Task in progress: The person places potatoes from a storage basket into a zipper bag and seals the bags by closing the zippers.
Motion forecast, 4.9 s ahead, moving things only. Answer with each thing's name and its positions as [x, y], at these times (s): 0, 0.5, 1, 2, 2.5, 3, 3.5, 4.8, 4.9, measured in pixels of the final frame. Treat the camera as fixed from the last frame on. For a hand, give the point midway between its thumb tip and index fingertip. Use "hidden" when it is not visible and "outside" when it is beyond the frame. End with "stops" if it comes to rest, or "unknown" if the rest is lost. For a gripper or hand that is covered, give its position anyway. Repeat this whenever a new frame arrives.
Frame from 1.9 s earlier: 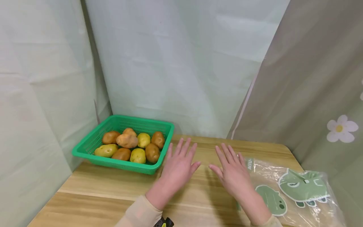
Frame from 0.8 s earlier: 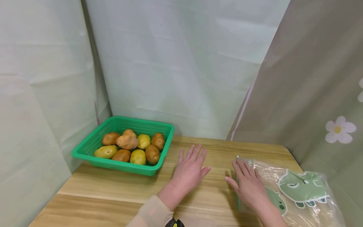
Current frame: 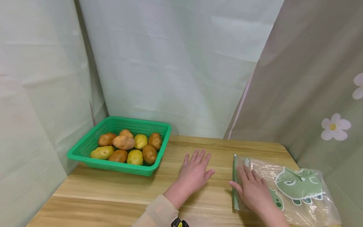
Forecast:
clear zipper bag with green dinosaur print: [283, 190] [283, 190] [277, 186] [267, 183] [263, 181] [261, 177] [254, 172] [242, 165] [243, 165]
left hand: [206, 162] [206, 164] [205, 164] [200, 161] [200, 161] [199, 159] [199, 157] [201, 154] [202, 154]
right hand: [228, 174] [227, 176] [222, 174] [219, 172] [220, 177] [218, 171] [216, 165] [213, 157] [213, 157]

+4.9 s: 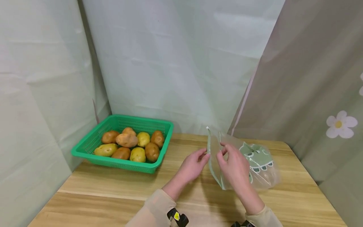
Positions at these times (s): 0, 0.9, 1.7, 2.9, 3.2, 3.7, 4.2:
clear zipper bag with green dinosaur print: [244, 163] [235, 161] [229, 158] [228, 157] [230, 158] [231, 159] [233, 159]
left hand: [204, 152] [198, 151] [189, 148] [187, 148] [190, 147] [190, 144] [191, 141]
right hand: [215, 155] [216, 152] [226, 144] [223, 138] stops

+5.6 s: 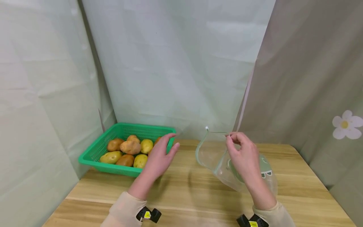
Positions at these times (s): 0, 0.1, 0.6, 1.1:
left hand: [171, 139] [169, 138] [159, 137] [153, 139]

